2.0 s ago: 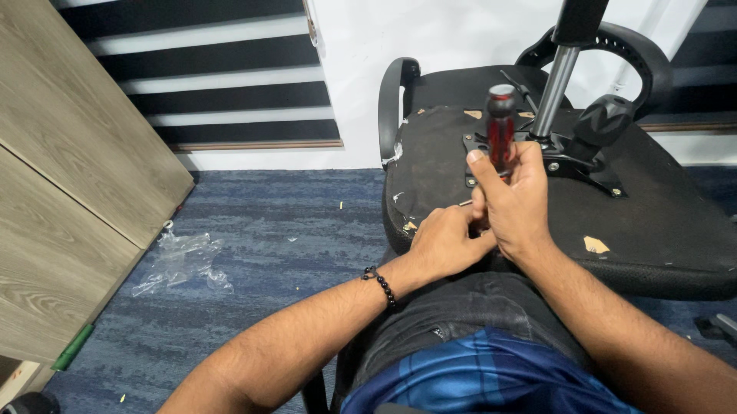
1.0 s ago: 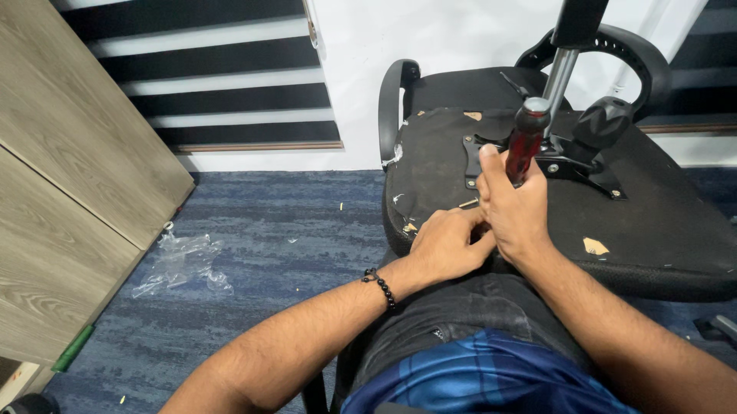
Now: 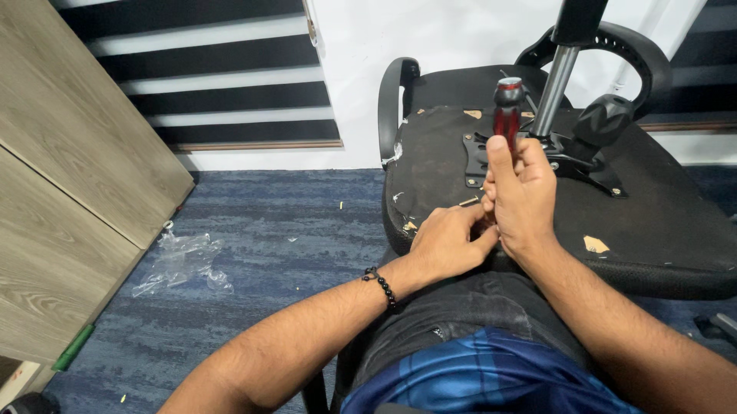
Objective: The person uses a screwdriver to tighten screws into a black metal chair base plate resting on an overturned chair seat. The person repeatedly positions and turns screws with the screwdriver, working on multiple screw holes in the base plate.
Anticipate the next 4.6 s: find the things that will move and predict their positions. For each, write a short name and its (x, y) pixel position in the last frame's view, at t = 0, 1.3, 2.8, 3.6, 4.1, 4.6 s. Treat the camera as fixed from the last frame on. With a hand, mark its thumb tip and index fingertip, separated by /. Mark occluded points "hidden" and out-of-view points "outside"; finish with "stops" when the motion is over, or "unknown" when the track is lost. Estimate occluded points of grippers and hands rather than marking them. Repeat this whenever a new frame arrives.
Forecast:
red and black screwdriver: (506, 129) (494, 138) (498, 129) (464, 144) (481, 148) (525, 141)
right hand: (496, 142)/(496, 155) (475, 159)/(491, 147) (488, 151)/(482, 158) (483, 190)/(467, 180) (490, 198)/(479, 192) (505, 197)/(506, 196)

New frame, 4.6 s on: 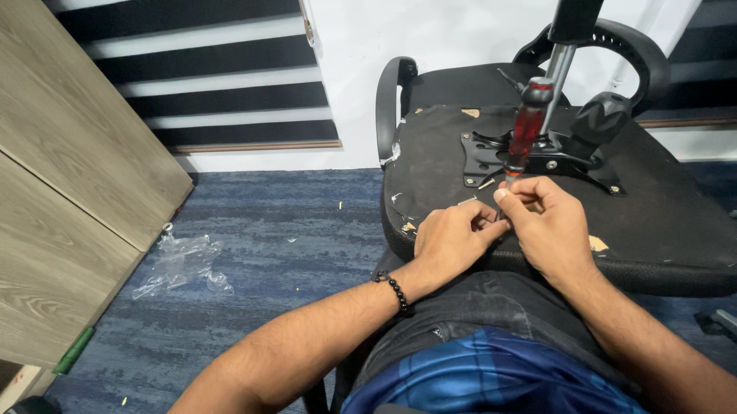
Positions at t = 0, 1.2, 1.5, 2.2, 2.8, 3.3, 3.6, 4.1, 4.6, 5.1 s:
red and black screwdriver: (522, 140) (518, 135) (520, 134) (522, 136) (527, 139) (508, 147) (532, 144) (520, 141) (545, 148) (539, 141)

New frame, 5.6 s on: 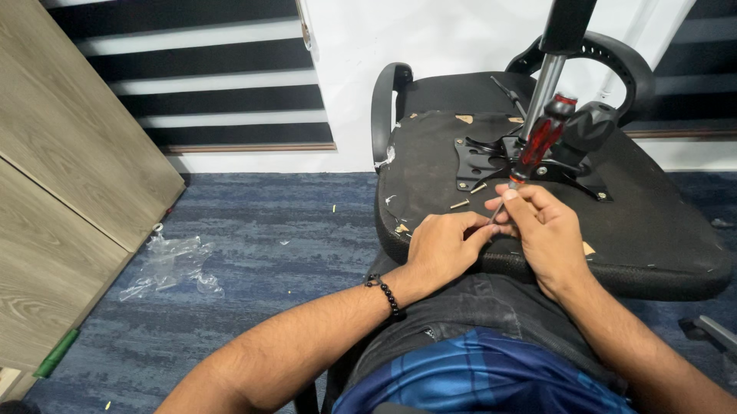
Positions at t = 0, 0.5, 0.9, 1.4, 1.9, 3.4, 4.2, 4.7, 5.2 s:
red and black screwdriver: (534, 151) (511, 151) (534, 154) (546, 160) (516, 157) (512, 148) (523, 149) (531, 149) (506, 149)
right hand: (510, 197)/(497, 193) (494, 204)/(487, 204) (498, 200)/(503, 203) (500, 198)/(480, 202) (490, 205)/(476, 201) (495, 205)/(486, 201) (499, 202)/(490, 199) (504, 197)/(488, 194) (490, 203)/(484, 203)

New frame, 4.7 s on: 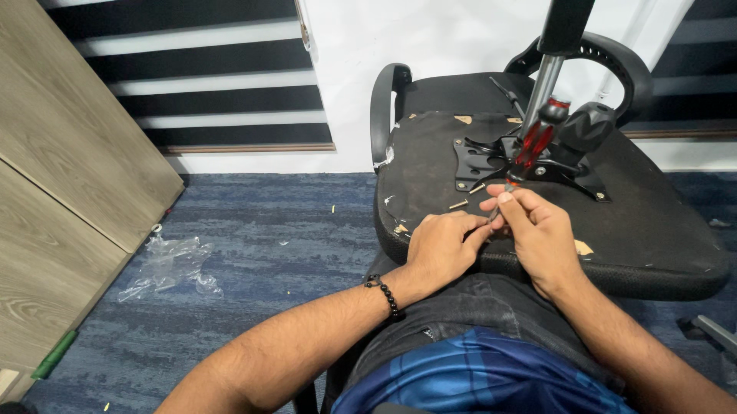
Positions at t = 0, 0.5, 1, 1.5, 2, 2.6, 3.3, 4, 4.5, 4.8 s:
red and black screwdriver: (531, 149) (506, 149) (508, 146) (513, 148) (510, 147) (502, 154) (490, 155) (496, 153) (507, 152) (511, 152)
right hand: (503, 197)/(488, 194) (490, 203)/(484, 203) (494, 205)/(487, 198) (496, 206)/(484, 196) (496, 204)/(486, 198) (489, 209)/(489, 207) (489, 211)/(484, 206) (492, 207)/(480, 204) (496, 207)/(491, 202) (499, 204)/(484, 195)

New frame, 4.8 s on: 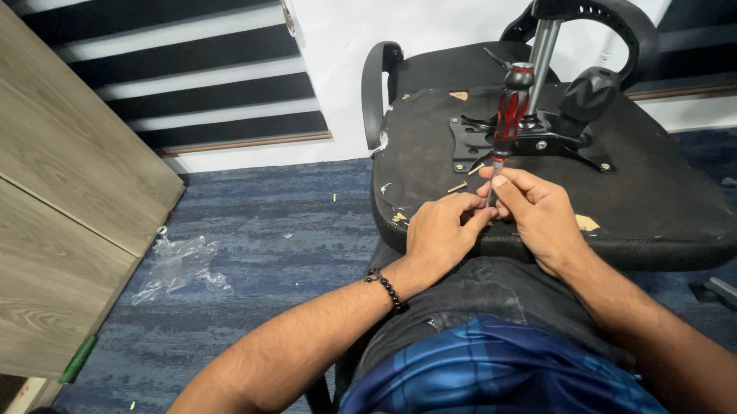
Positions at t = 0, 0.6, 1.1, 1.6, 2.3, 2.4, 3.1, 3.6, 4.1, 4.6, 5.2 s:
red and black screwdriver: (507, 127) (495, 132) (501, 130) (499, 134) (490, 136) (488, 133) (498, 132) (491, 132) (516, 132) stops
right hand: (498, 182)/(482, 174) (491, 187)/(484, 186) (493, 184)/(476, 181) (487, 189)/(485, 188) (487, 191)/(484, 188) (495, 190)/(482, 179) (495, 186)/(478, 175) (487, 190)/(481, 185) (495, 190)/(486, 181) (492, 190)/(481, 184) (485, 192)/(490, 192)

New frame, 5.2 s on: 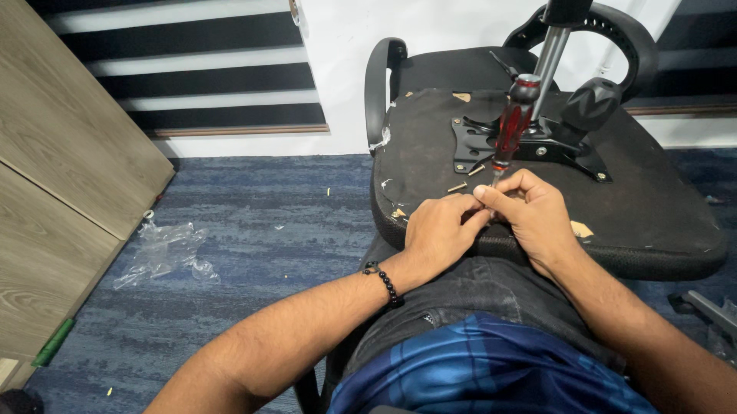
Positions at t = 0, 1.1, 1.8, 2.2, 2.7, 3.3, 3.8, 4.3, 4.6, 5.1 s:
red and black screwdriver: (511, 131) (522, 129) (502, 130) (507, 131) (492, 134) (506, 129) (487, 139) (509, 135) (489, 135) (493, 134)
right hand: (484, 192)/(489, 192) (488, 185)/(499, 183) (489, 188)/(487, 187) (501, 181)/(482, 177) (486, 191)/(484, 190) (494, 183)/(477, 176) (484, 193)/(482, 194) (489, 187)/(487, 185) (489, 188)/(478, 187) (486, 191)/(484, 187)

